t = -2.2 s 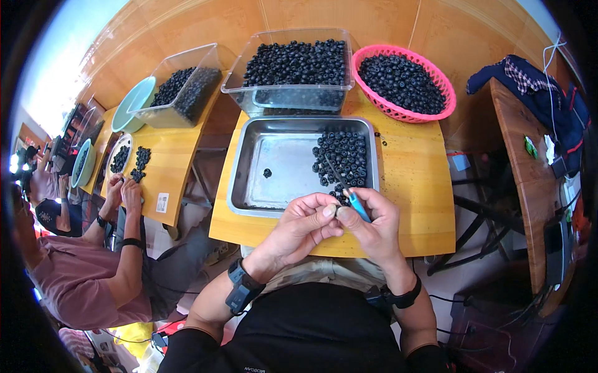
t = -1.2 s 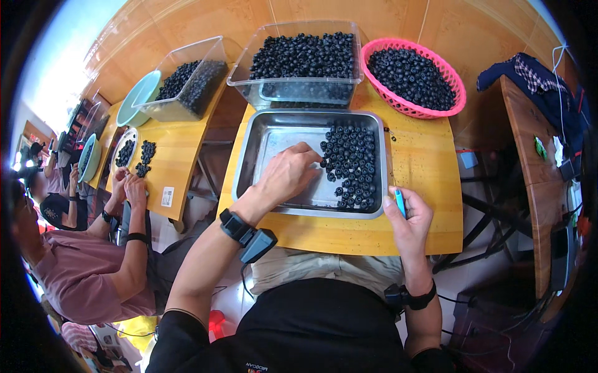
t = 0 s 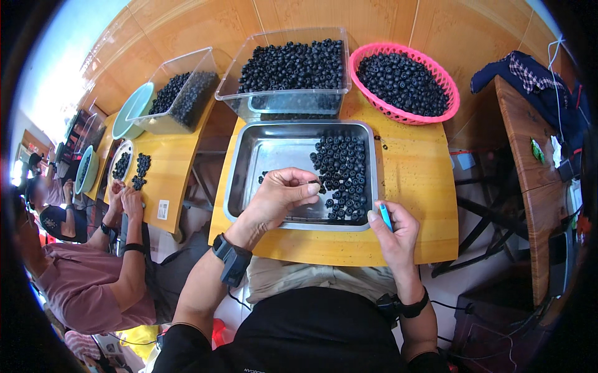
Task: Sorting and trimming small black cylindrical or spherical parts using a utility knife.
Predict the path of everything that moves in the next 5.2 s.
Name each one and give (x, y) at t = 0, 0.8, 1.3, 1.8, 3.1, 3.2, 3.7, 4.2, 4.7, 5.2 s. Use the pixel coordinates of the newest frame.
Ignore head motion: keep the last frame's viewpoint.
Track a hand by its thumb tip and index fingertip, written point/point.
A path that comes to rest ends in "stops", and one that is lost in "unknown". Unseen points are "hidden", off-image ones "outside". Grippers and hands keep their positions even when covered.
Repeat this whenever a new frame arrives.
utility knife with blue handle: (382, 205) (367, 210) (356, 211) (345, 216) (384, 199) (389, 198) (396, 202) (398, 208) stops
small black round part: (316, 184) (325, 192) (323, 193) (322, 199) (298, 193) (285, 189) hidden hidden hidden (269, 181)
left hand: (313, 188)/(315, 181) (319, 197)/(325, 186) (314, 193)/(322, 187) (313, 196)/(322, 190) (295, 197)/(295, 194) (283, 191)/(282, 186) (313, 180)/(315, 171) (327, 173)/(328, 166) (330, 174)/(328, 165) (331, 178)/(331, 170)
right hand: (371, 215)/(374, 207) (358, 220)/(360, 211) (350, 224)/(354, 213) (341, 225)/(348, 209) (379, 209)/(384, 198) (385, 207)/(389, 199) (391, 210)/(396, 202) (394, 215)/(397, 208) stops

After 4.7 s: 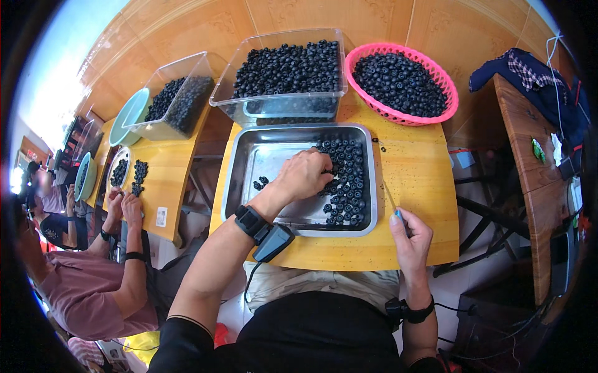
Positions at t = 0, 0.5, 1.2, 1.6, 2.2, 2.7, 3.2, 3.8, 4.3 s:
utility knife with blue handle: (396, 212) (396, 211) (390, 206) (363, 201) (361, 205) (360, 212) stops
small black round part: hidden (333, 177) (340, 181) (349, 198) (349, 201) (350, 208) (354, 211) stops
left hand: (329, 178)/(326, 169) (329, 182)/(329, 174) (339, 187)/(341, 179) (337, 196)/(341, 190) (334, 198)/(340, 196) (336, 206)/(344, 196) (340, 205)/(344, 210) (338, 208)/(345, 210) (339, 211)/(343, 214)
right hand: (392, 218)/(394, 210) (391, 218)/(393, 211) (377, 216)/(382, 208) (348, 210)/(353, 197) (349, 213)/(355, 197) (347, 216)/(356, 199) (348, 217)/(357, 205) (346, 219)/(355, 210) (347, 221)/(355, 211)

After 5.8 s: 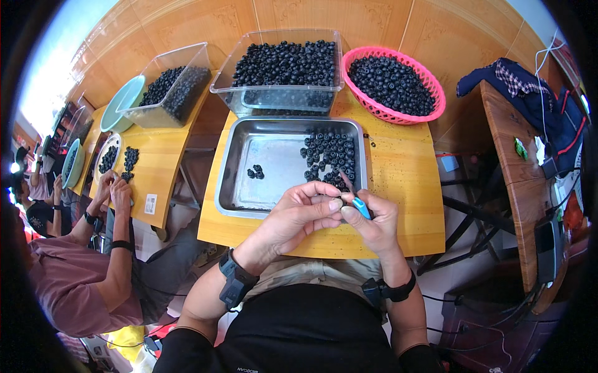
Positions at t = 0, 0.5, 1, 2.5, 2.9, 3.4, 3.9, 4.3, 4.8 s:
utility knife with blue handle: (355, 199) (362, 186) (343, 204) (388, 195) (388, 197) (388, 199) (387, 199) (378, 199) (357, 203)
small black round part: (342, 201) (341, 199) (326, 195) (253, 175) hidden hidden hidden hidden hidden
small black round part: hidden hidden hidden hidden hidden (311, 184) (317, 183) (323, 188) (321, 181)
left hand: (333, 202)/(337, 194) (328, 199)/(336, 191) (319, 192)/(326, 183) (251, 181)/(252, 173) (284, 183)/(284, 174) (307, 190)/(311, 180) (312, 192)/(316, 182) (322, 193)/(325, 186) (313, 181)/(318, 178)
right hand: (341, 211)/(342, 197) (352, 197)/(351, 187) (340, 212)/(346, 194) (387, 201)/(387, 196) (387, 204)/(388, 198) (388, 206)/(388, 200) (386, 205)/(386, 199) (377, 207)/(378, 199) (356, 211)/(357, 202)

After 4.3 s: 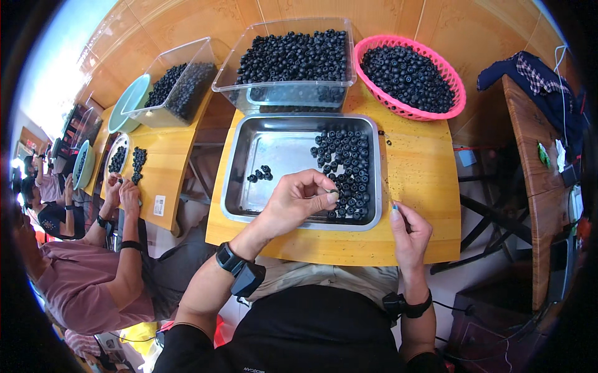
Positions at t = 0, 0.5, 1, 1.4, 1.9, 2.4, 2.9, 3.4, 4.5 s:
utility knife with blue handle: (393, 204) (371, 209) (357, 215) (359, 218) (401, 193) (405, 198) (407, 203) (404, 201) (374, 212)
small black round part: (335, 193) (331, 186) (333, 195) (335, 201) (330, 200) (275, 181) hidden hidden hidden
small black round part: hidden hidden hidden hidden hidden hidden hidden (328, 178) (335, 187)
left hand: (333, 199)/(336, 191) (324, 186)/(329, 183) (324, 191)/(333, 186) (325, 197)/(335, 191) (319, 199)/(324, 197) (278, 185)/(277, 179) (321, 185)/(324, 176) (324, 184)/(327, 174) (325, 186)/(328, 180)
right hand: (392, 213)/(393, 203) (369, 218)/(370, 207) (353, 224)/(362, 207) (354, 228)/(365, 208) (399, 201)/(401, 192) (402, 205)/(405, 197) (405, 209)/(406, 201) (403, 208)/(404, 201) (372, 220)/(373, 209)

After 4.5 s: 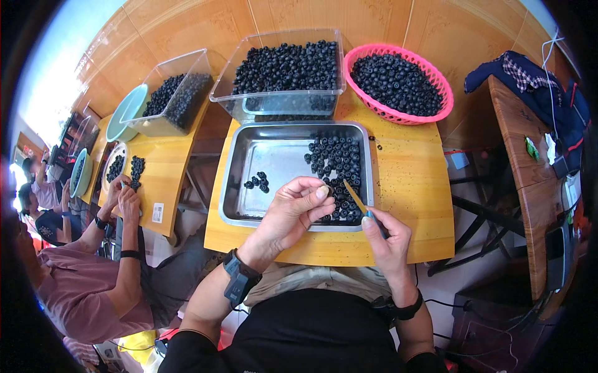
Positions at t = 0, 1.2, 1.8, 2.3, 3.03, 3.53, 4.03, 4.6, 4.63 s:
utility knife with blue handle: (366, 213) (351, 215) (393, 193) (397, 194) (400, 200) (401, 201) (389, 203) (356, 215) (357, 215)
small black round part: (328, 190) (330, 201) (322, 201) (273, 187) hidden hidden hidden hidden hidden
small black round part: hidden hidden hidden hidden (308, 156) (308, 167) (325, 178) (330, 191) (330, 191)
left hand: (318, 190)/(321, 184) (323, 201)/(328, 192) (313, 202)/(316, 197) (271, 189)/(272, 185) (307, 163)/(306, 154) (306, 172)/(308, 167) (317, 178)/(322, 174) (322, 193)/(330, 187) (322, 193)/(330, 187)
right hand: (364, 220)/(366, 211) (346, 225)/(354, 208) (391, 200)/(392, 193) (395, 199)/(397, 194) (400, 206)/(400, 201) (400, 206)/(400, 201) (387, 210)/(389, 202) (353, 224)/(359, 209) (353, 224)/(359, 209)

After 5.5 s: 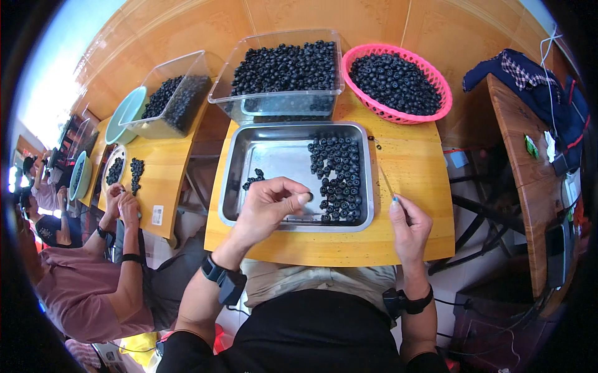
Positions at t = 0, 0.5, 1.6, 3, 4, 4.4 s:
utility knife with blue handle: (394, 197) (396, 198) (394, 203) (364, 210) (357, 215) (396, 193)
small black round part: (309, 196) (273, 178) hidden hidden hidden hidden
small black round part: hidden hidden (309, 153) (340, 188) (335, 200) (329, 201)
left hand: (305, 198)/(306, 194) (274, 181)/(273, 176) (307, 159)/(307, 151) (330, 189)/(339, 184) (326, 198)/(335, 195) (319, 198)/(328, 202)
right hand: (392, 205)/(393, 197) (396, 205)/(396, 200) (392, 209)/(394, 203) (361, 218)/(365, 207) (353, 225)/(362, 209) (394, 201)/(397, 194)

